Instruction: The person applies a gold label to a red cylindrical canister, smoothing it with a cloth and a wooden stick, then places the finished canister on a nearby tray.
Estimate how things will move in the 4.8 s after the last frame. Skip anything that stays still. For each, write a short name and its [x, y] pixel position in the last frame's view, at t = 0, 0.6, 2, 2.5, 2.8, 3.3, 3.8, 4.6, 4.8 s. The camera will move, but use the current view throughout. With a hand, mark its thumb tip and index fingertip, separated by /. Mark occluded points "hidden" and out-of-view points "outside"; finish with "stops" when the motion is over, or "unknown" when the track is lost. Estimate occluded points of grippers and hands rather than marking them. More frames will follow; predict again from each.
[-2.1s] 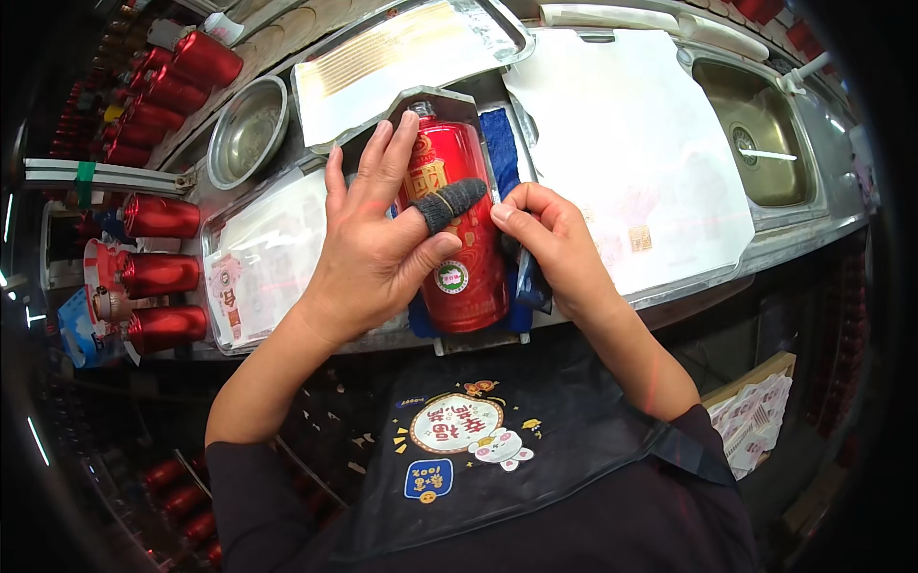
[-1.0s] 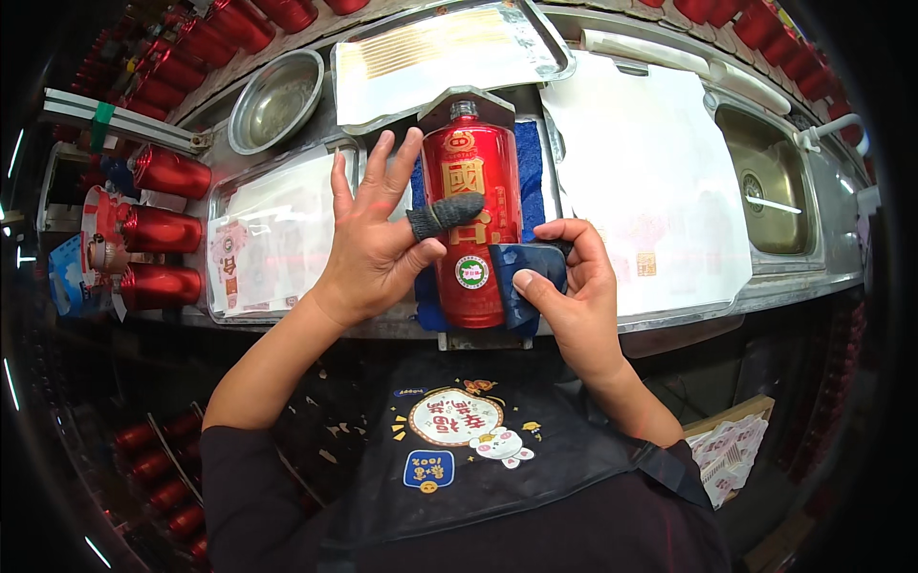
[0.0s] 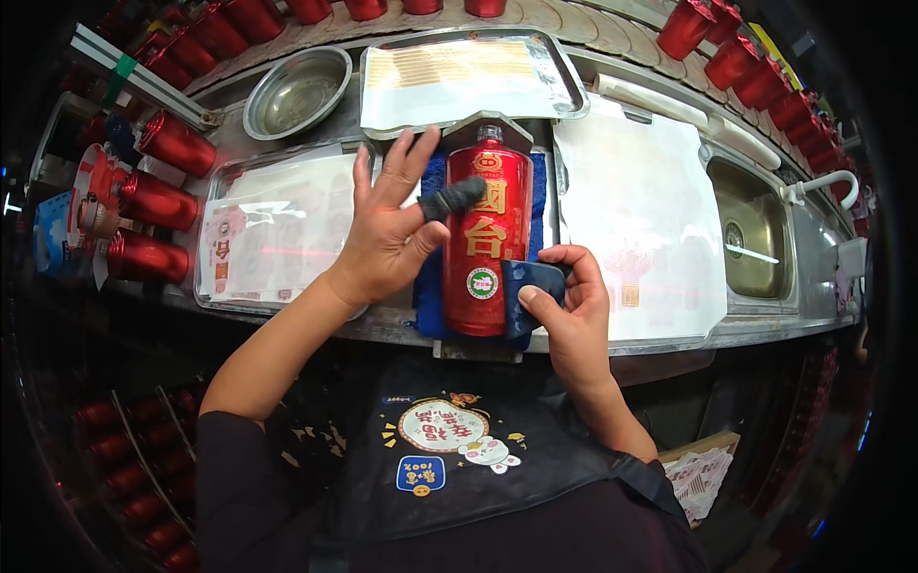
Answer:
dark blue scraper card: [531, 292] [544, 291] [509, 293] [535, 325] [519, 302] [528, 335] [568, 293] [628, 248] [579, 195]
thin gold strip: hidden hidden hidden hidden hidden hidden hidden [434, 70] [449, 118]
left hand: [450, 225]/[463, 197] [481, 222]/[465, 208] [451, 333]/[434, 263] [478, 315]/[465, 258] [485, 311]/[467, 249] [498, 328]/[491, 266] [371, 87]/[342, 83] [409, 53]/[393, 42] [541, 78]/[538, 28]
right hand: [522, 289]/[540, 251] [539, 287]/[561, 251] [512, 304]/[505, 292] [515, 321]/[529, 314] [508, 305]/[509, 293] [514, 342]/[526, 327] [573, 282]/[581, 258] [625, 174]/[609, 191] [540, 127]/[515, 81]

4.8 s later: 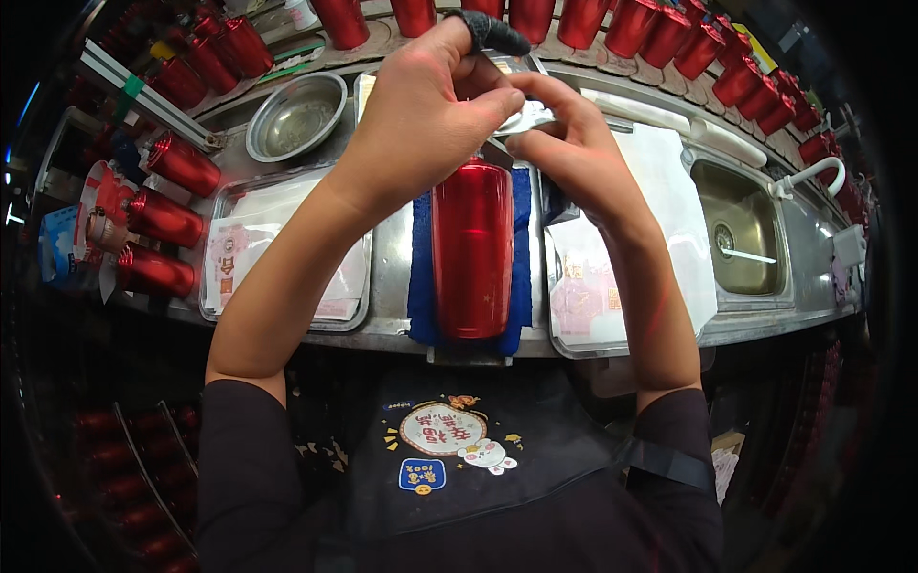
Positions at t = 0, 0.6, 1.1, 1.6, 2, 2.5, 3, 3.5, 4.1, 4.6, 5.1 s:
dark blue scraper card: [556, 205] [561, 381] [560, 375] [562, 378] [559, 377] [549, 372] [542, 372] [551, 370] [553, 373] [554, 375] [556, 382]
thin gold strip: [437, 140] [488, 335] [483, 323] [486, 325] [485, 324] [486, 325] [495, 323] [502, 322] [474, 333] [502, 324] [487, 327]
left hand: [516, 99]/[512, 53] [447, 335]/[428, 304] [426, 319]/[401, 279] [453, 321]/[414, 266] [430, 332]/[410, 295] [443, 347]/[440, 336] [462, 333]/[454, 332] [468, 338]/[455, 337] [447, 326]/[435, 309] [464, 331]/[458, 332] [453, 331]/[449, 324]
right hand: [517, 144]/[495, 103] [527, 333]/[535, 337] [528, 323]/[534, 330] [535, 325]/[539, 333] [530, 323]/[535, 330] [523, 319]/[530, 325] [514, 320]/[525, 324] [522, 321]/[531, 324] [511, 351]/[520, 351] [520, 326]/[530, 330] [521, 329]/[531, 332]

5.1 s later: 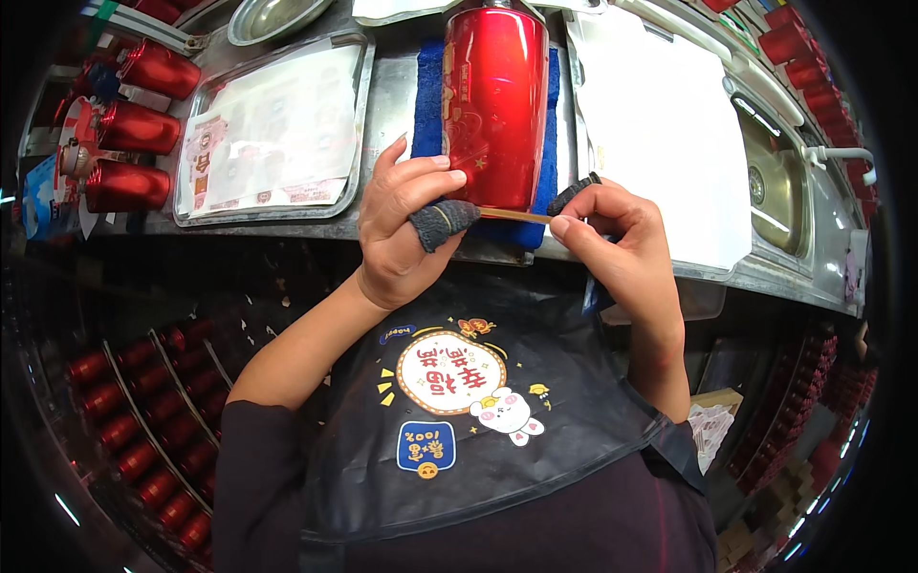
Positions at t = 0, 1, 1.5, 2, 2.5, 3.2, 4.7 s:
dark blue scraper card: [592, 294] [573, 288] [563, 287] [563, 280] [540, 269] [509, 293] [515, 292]
left hand: [468, 219]/[464, 206] [474, 216]/[469, 202] [486, 217]/[478, 205] [482, 216]/[477, 215] [472, 214]/[462, 183] [454, 220]/[455, 205] [455, 223]/[464, 214]
right hand: [555, 222]/[565, 227] [535, 215]/[541, 219] [526, 217]/[535, 223] [523, 214]/[530, 220] [507, 228]/[538, 201] [486, 216]/[536, 186] [498, 211]/[528, 190]

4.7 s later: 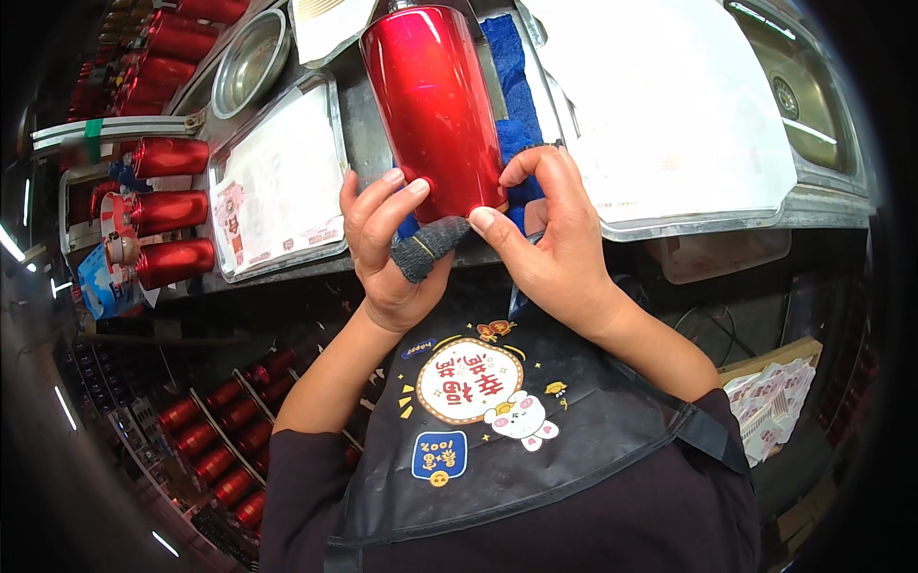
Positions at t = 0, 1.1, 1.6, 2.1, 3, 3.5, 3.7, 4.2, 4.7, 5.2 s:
red bottle with gold lettering: [435, 112] [439, 109] [445, 111] [444, 113] [449, 126] [460, 117] [458, 116] [441, 109] [449, 114] [449, 115]
dark blue scraper card: [519, 294] hidden [664, 159] [687, 112] [647, 11] [649, 2] [700, 37] [564, 101] [551, 203] [545, 210]
thin gold strip: [501, 209] [474, 219] [477, 220] [478, 228] [486, 241] [484, 239] [484, 236] [466, 225] [475, 232] [473, 231]
transparent decal with gold print: hidden hidden hidden hidden [612, 11] outside outside [437, 133] [458, 130] [455, 132]
left hand: [453, 232]/[448, 226] [479, 204]/[450, 134] [491, 218]/[450, 138] [494, 226]/[449, 145] [509, 239]/[465, 159] [502, 232]/[439, 139] [504, 227]/[440, 132] [480, 238]/[393, 116] [451, 157]/[393, 97] [440, 152]/[393, 94]
right hand: [482, 214]/[510, 182] [526, 244]/[507, 222] [634, 146]/[629, 108] [657, 63]/[630, 35] outside outside outside [444, 57]/[455, 36] [492, 150]/[457, 56] [479, 161]/[443, 65]

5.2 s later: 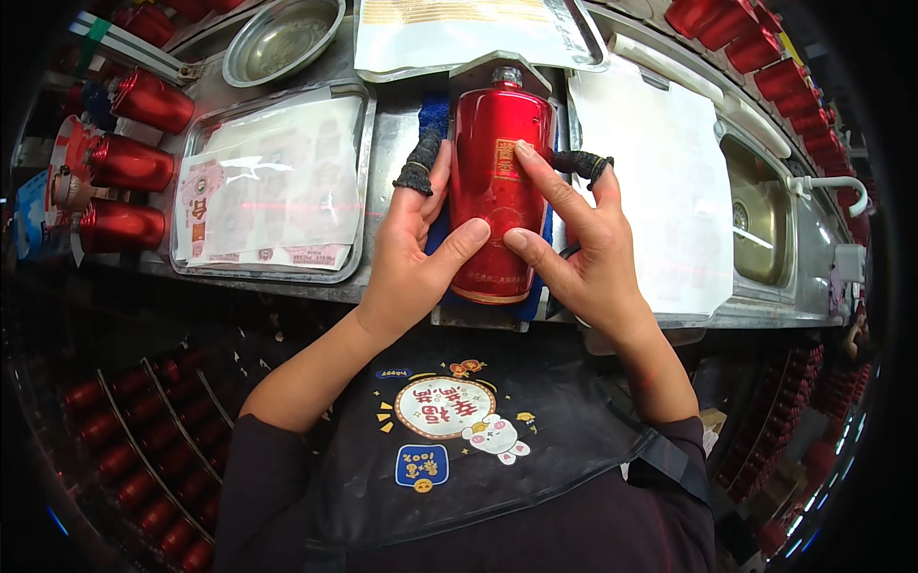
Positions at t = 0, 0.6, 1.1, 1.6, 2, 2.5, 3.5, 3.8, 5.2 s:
dark blue scraper card: [559, 298] [565, 296] [565, 301] [615, 237] [565, 269] [494, 314] [586, 244] [481, 290] [544, 227]
thin gold strip: [491, 298] [489, 294] [489, 294] [502, 297] [516, 305] [482, 299] [493, 297] hidden [487, 295]
transparent decal with gold print: [499, 209] [502, 207] [501, 208] [508, 209] [517, 212] [513, 215] [511, 208] [524, 207] [508, 205]
right hand: [509, 239]/[520, 152] [529, 229]/[531, 154] [516, 240]/[529, 155] [612, 164]/[600, 134] [547, 261]/[559, 225] [517, 297]/[533, 297] [579, 230]/[599, 228] [478, 306]/[485, 293] [531, 200]/[545, 195]

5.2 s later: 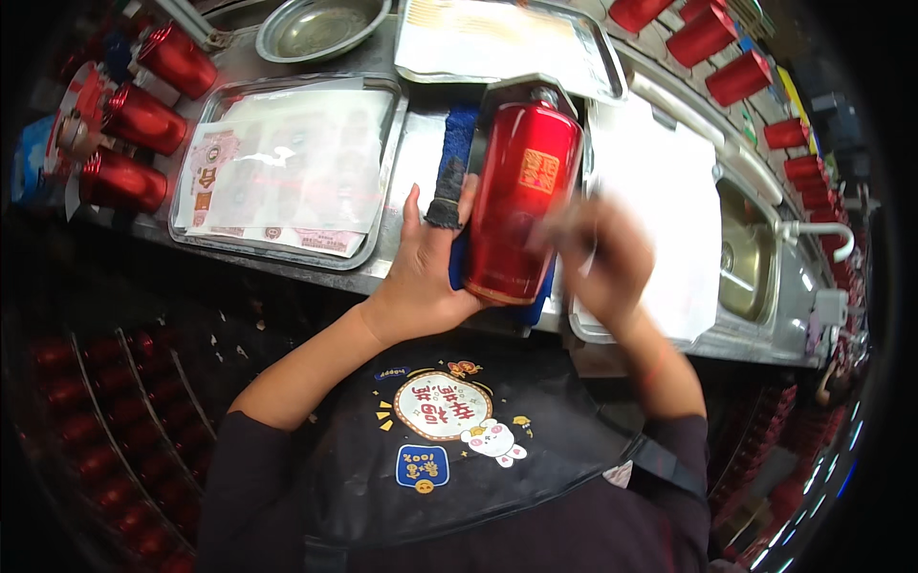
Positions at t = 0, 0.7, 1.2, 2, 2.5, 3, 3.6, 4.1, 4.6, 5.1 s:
red bottle with gold lettering: [522, 198] [523, 197] [519, 196] [212, 333] [162, 370] [159, 368] hidden hidden hidden hidden
dark blue scraper card: [562, 236] [567, 246] [612, 265] [381, 294] [493, 268] [590, 247] [608, 325] [591, 284] [546, 317] [548, 293]
plain red bottle: [178, 62] [178, 62] [178, 62] [178, 62] [178, 62] [178, 62] [187, 60] [208, 90] [510, 223] [518, 203]
left hand: [503, 294]/[474, 181] [497, 293]/[498, 215] [498, 56]/[485, 83] [164, 314]/[160, 307] [157, 366]/[157, 375] [156, 362]/[155, 370] [203, 18]/[154, 42] [185, 74]/[163, 46] [566, 169]/[507, 142] [563, 148]/[508, 123]
right hand: [553, 211]/[568, 207] [579, 228]/[595, 230] [627, 238]/[622, 228] [375, 308]/[320, 241] [597, 160]/[590, 115] [561, 186]/[561, 145] [593, 282]/[607, 240] [555, 286]/[580, 231] [496, 314]/[565, 229] [512, 291]/[567, 210]

